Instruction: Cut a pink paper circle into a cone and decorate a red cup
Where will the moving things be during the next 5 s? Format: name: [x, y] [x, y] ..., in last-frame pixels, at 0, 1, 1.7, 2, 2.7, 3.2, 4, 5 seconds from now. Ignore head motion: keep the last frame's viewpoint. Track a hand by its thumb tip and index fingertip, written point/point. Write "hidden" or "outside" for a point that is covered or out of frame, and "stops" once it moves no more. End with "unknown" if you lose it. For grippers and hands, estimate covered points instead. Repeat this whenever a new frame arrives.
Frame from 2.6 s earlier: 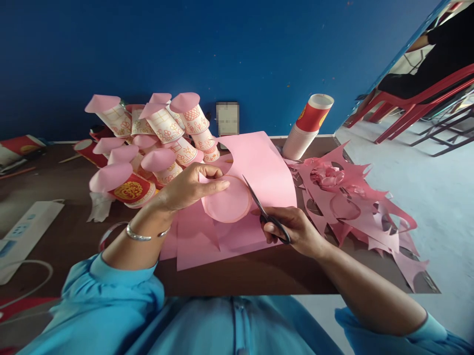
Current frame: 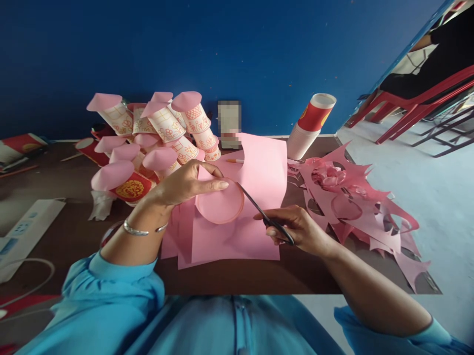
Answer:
black-handled scissors: [267, 217] [266, 219] [264, 220] [264, 221] [263, 222] [271, 201] [263, 168] [250, 192]
pink paper circle: [219, 201] [219, 207] [218, 211] [217, 213] [216, 214] [226, 198] [233, 179] [216, 179]
pink paper sheet with cutouts: [250, 210] [240, 227] [236, 236] [236, 239] [239, 242] [247, 261] stops
left hand: [231, 184]/[225, 187] [232, 191]/[223, 196] [230, 197]/[220, 201] [232, 199]/[221, 204] [230, 203]/[222, 206] [236, 183]/[227, 188] unknown
right hand: [261, 232]/[252, 224] [261, 233]/[253, 227] [260, 237]/[251, 227] [259, 237]/[249, 227] [259, 238]/[250, 230] [264, 211]/[258, 201] [247, 183]/[253, 170] [239, 200]/[237, 192]

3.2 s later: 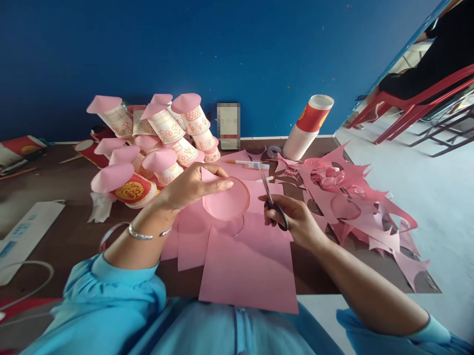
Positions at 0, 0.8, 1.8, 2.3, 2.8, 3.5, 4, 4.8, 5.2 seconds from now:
black-handled scissors: [271, 201] [263, 168] [250, 193] stops
pink paper circle: [226, 199] [233, 180] [216, 180] hidden hidden [216, 182] stops
right hand: [264, 211]/[258, 202] [246, 184]/[253, 171] [239, 200]/[237, 193] stops

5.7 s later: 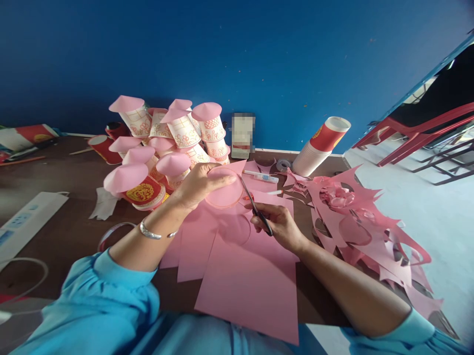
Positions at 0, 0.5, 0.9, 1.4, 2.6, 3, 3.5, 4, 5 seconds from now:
left hand: [238, 176]/[233, 179] [241, 181]/[236, 187] [243, 186]/[238, 188] [243, 186]/[235, 191] [242, 187]/[236, 193] [243, 187]/[230, 195] [242, 184]/[228, 188] [239, 180]/[233, 177] [238, 179]/[234, 178]

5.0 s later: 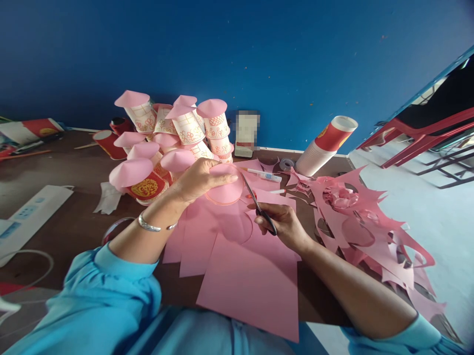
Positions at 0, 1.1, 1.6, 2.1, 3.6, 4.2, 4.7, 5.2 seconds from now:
black-handled scissors: [259, 208] [259, 209] [259, 210] [258, 210] [257, 209] [258, 208] [271, 197] [283, 189]
pink paper circle: [224, 184] hidden [222, 188] hidden [220, 187] [222, 187] [237, 200] [253, 194]
right hand: [253, 218]/[245, 209] [251, 220]/[244, 210] [252, 219]/[245, 210] [251, 221]/[244, 211] [250, 220]/[243, 211] [253, 215]/[245, 209] [258, 211]/[258, 196] [269, 200]/[273, 192]

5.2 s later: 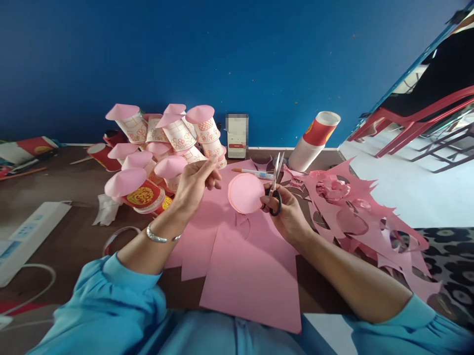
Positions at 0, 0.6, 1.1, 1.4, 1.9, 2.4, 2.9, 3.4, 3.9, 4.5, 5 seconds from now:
black-handled scissors: [274, 186] [267, 193] [257, 207] [263, 197] [269, 192] [258, 201] stops
pink paper circle: [246, 193] [243, 184] [234, 182] [229, 178] [243, 194] [230, 185] [232, 187] [233, 188] [233, 187] [232, 186] [230, 186]
left hand: [221, 158]/[220, 177] [251, 185]/[239, 193] [241, 179]/[238, 184] [237, 178]/[237, 173] [250, 190]/[246, 195] [238, 177]/[236, 179] [239, 178]/[237, 183] [241, 180]/[244, 178] [241, 179]/[243, 179] [239, 179]/[241, 180] [238, 179]/[236, 179]
right hand: [261, 198]/[265, 189] [253, 206]/[259, 197] [245, 216]/[245, 208] [251, 207]/[252, 196] [254, 205]/[258, 195] [253, 210]/[248, 201] [247, 215]/[248, 206] stops

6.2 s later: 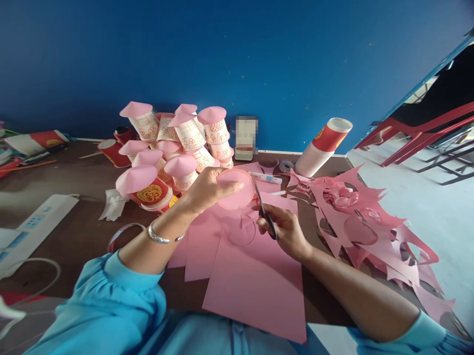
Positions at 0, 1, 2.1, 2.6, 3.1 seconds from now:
pink paper circle: [235, 189] [243, 196] [234, 197] [233, 197] [231, 197]
left hand: [243, 184]/[240, 185] [253, 189]/[252, 190] [246, 191]/[245, 190] [245, 191]/[241, 190] [243, 192]/[233, 197]

